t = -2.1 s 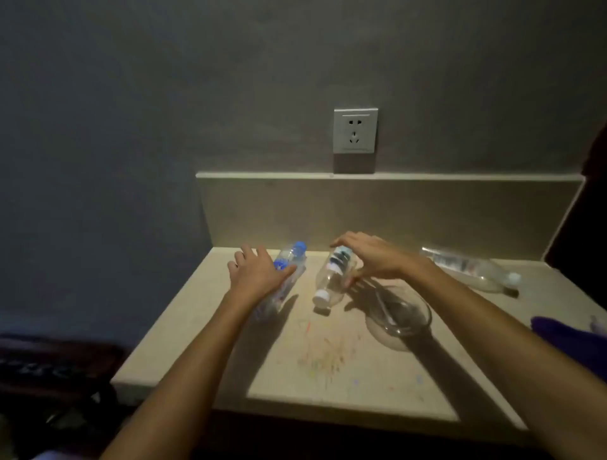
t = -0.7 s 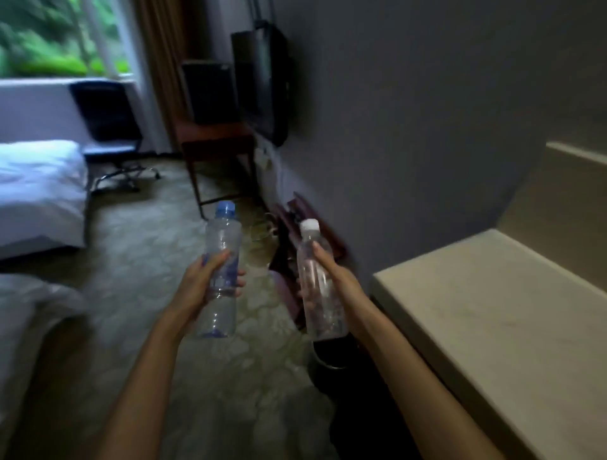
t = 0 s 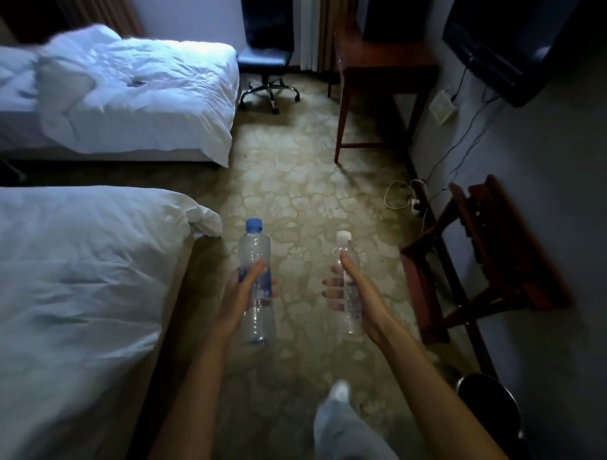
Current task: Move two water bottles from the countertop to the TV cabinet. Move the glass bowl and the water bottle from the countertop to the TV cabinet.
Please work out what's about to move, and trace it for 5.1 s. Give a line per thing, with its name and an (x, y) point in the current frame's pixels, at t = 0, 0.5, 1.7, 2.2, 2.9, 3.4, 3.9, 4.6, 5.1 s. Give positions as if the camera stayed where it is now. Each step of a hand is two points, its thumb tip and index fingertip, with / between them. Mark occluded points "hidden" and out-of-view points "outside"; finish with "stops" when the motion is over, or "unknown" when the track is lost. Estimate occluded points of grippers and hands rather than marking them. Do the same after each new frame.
clear bottle with blue cap: (255, 283) (267, 138) (336, 16) (366, 16) (387, 26) (387, 25) (387, 25) hidden hidden
small clear bottle with white cap: (347, 285) (327, 140) (366, 23) (384, 25) (390, 43) (390, 43) (390, 43) hidden hidden
left hand: (263, 267)/(266, 270) (272, 134)/(272, 143) (340, 17)/(338, 23) (369, 24)/(368, 25) (382, 41)/(389, 35) (377, 44)/(379, 42) (359, 64)/(360, 66) (341, 97)/(338, 98) (346, 144)/(344, 143)
right hand: (341, 260)/(328, 272) (324, 122)/(318, 139) (366, 10)/(366, 27) (385, 19)/(390, 29) (383, 45)/(395, 46) (380, 50)/(395, 55) (348, 85)/(348, 89) (291, 111)/(289, 117) (283, 141)/(283, 144)

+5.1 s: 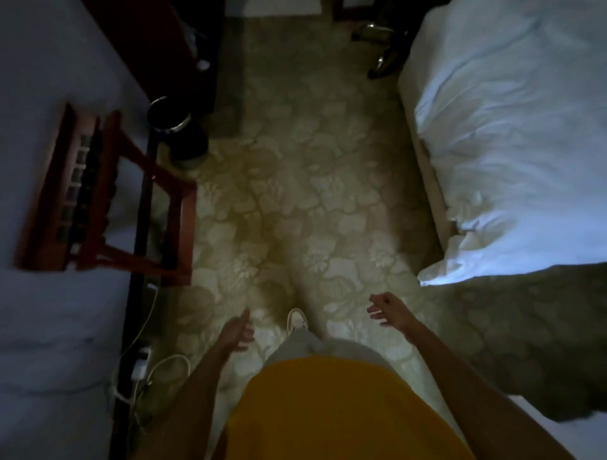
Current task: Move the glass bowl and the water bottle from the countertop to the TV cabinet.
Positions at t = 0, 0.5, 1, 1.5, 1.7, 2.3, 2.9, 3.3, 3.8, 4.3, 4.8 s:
left hand: (251, 312)/(254, 333) (256, 151)/(259, 168) (222, 116)/(227, 133) outside outside outside outside outside outside outside outside
right hand: (370, 297)/(370, 305) (356, 208)/(356, 216) (315, 65)/(313, 72) (316, 21)/(314, 23) outside outside outside outside outside outside outside

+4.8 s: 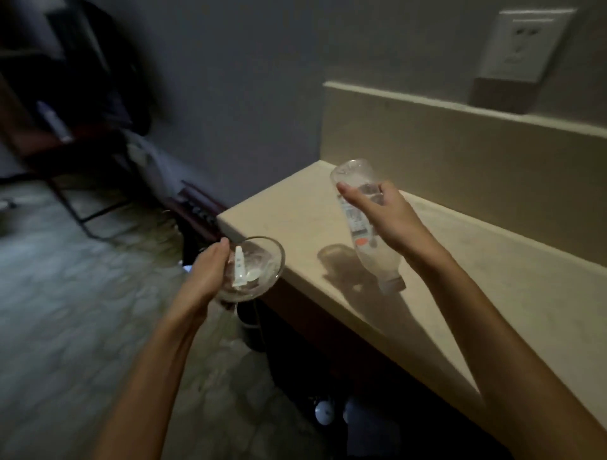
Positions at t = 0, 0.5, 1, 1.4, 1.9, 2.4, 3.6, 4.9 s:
clear bottle with white cap and red-marked label: (368, 226) (109, 268) (64, 248) (26, 209) (1, 173) outside (29, 134) (31, 131)
glass bowl: (249, 269) (18, 336) outside outside outside outside (23, 136) (24, 124)
left hand: (222, 239)/(238, 254) outside/(12, 328) outside outside outside outside (24, 133)/(25, 137) (31, 129)/(29, 132)
right hand: (344, 181)/(357, 188) (88, 245)/(113, 258) (46, 233)/(49, 246) (7, 198)/(14, 214) outside/(3, 181) outside (36, 130)/(36, 138) (32, 144)/(29, 149)

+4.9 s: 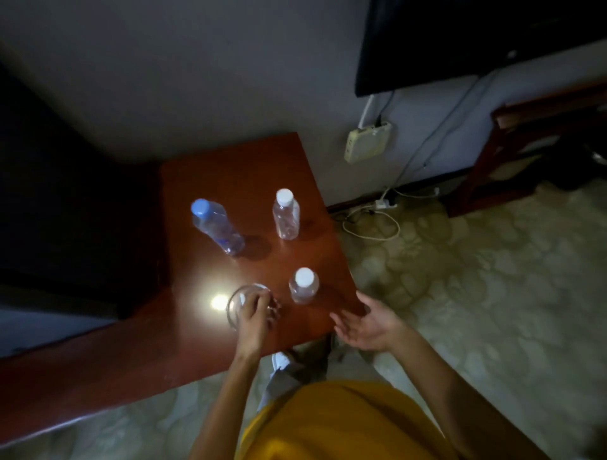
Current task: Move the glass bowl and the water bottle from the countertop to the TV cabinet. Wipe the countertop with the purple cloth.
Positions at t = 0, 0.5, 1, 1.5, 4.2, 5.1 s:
glass bowl: (249, 305) (267, 317) hidden hidden hidden hidden
left hand: (265, 294)/(274, 301) (402, 336)/(405, 352) (505, 382)/(498, 395) (510, 337)/(499, 346) outside outside
right hand: (353, 293)/(341, 312) (464, 407)/(445, 405) outside outside outside outside

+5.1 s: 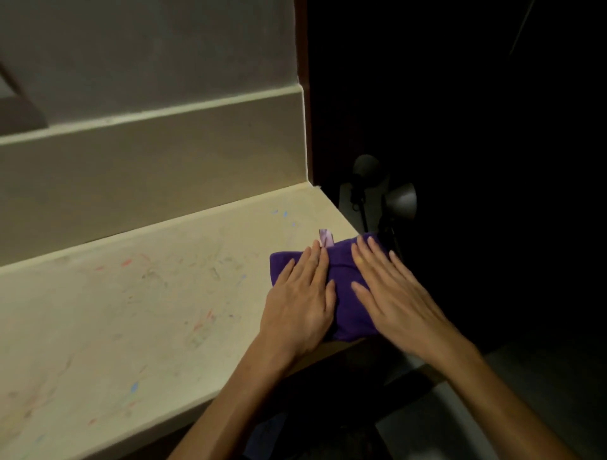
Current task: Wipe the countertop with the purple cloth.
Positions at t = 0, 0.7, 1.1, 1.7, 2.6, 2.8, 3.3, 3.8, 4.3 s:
purple cloth: (340, 287) (284, 214) (275, 245) (268, 213) (200, 330) (200, 245) (162, 332) (140, 263) (61, 400)
left hand: (333, 280)/(326, 246) (275, 210)/(276, 192) (269, 242)/(268, 220) (261, 208)/(258, 195) (189, 336)/(193, 294) (188, 240)/(188, 219) (143, 337)/(152, 298) (122, 260)/(130, 239) (33, 409)/(59, 353)
right hand: (357, 278)/(358, 240) (292, 204)/(296, 190) (286, 236)/(285, 213) (273, 202)/(276, 187) (202, 320)/(200, 276) (201, 236)/(211, 214) (164, 325)/(168, 282) (139, 257)/(155, 232) (61, 398)/(72, 337)

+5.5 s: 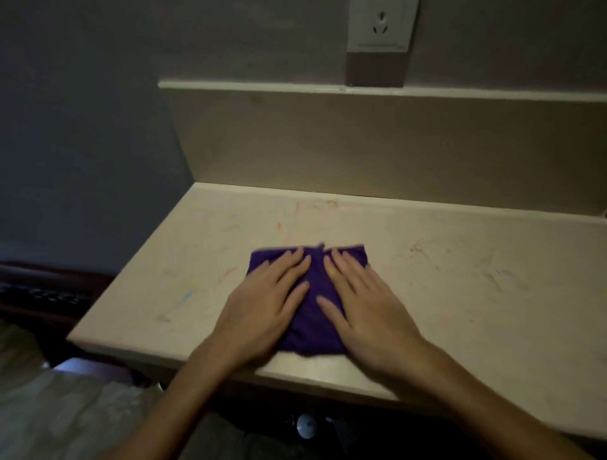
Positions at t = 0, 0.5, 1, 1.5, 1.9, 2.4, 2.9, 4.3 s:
purple cloth: (311, 299) (285, 232) (239, 284) (217, 242) (173, 303) (204, 209) (165, 309) outside
left hand: (304, 287)/(310, 258) (277, 223)/(279, 203) (229, 276)/(243, 244) (206, 237)/(215, 215) (158, 296)/(180, 259) (195, 205)/(197, 187) (153, 304)/(169, 274) outside
right hand: (321, 295)/(326, 254) (290, 229)/(303, 206) (243, 280)/(259, 244) (217, 239)/(235, 216) (178, 302)/(189, 259) (205, 206)/(218, 189) (167, 305)/(184, 264) outside

